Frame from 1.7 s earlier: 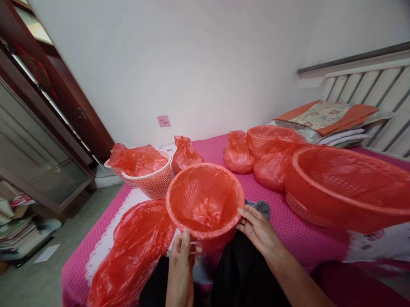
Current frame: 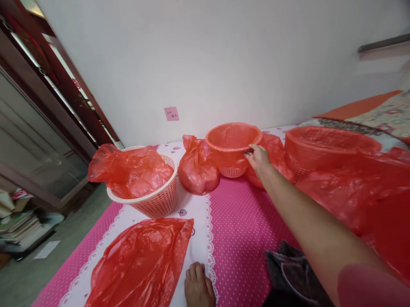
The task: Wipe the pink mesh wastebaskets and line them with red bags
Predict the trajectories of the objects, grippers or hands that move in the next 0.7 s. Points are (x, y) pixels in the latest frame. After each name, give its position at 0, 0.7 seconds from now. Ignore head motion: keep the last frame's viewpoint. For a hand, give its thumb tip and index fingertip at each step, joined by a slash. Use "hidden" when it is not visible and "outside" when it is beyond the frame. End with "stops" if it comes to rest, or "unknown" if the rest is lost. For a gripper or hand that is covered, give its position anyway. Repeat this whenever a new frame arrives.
pink mesh wastebasket lined with red bag: (233, 148) (236, 157)
right hand: (247, 144)/(253, 145) (250, 152)/(254, 153)

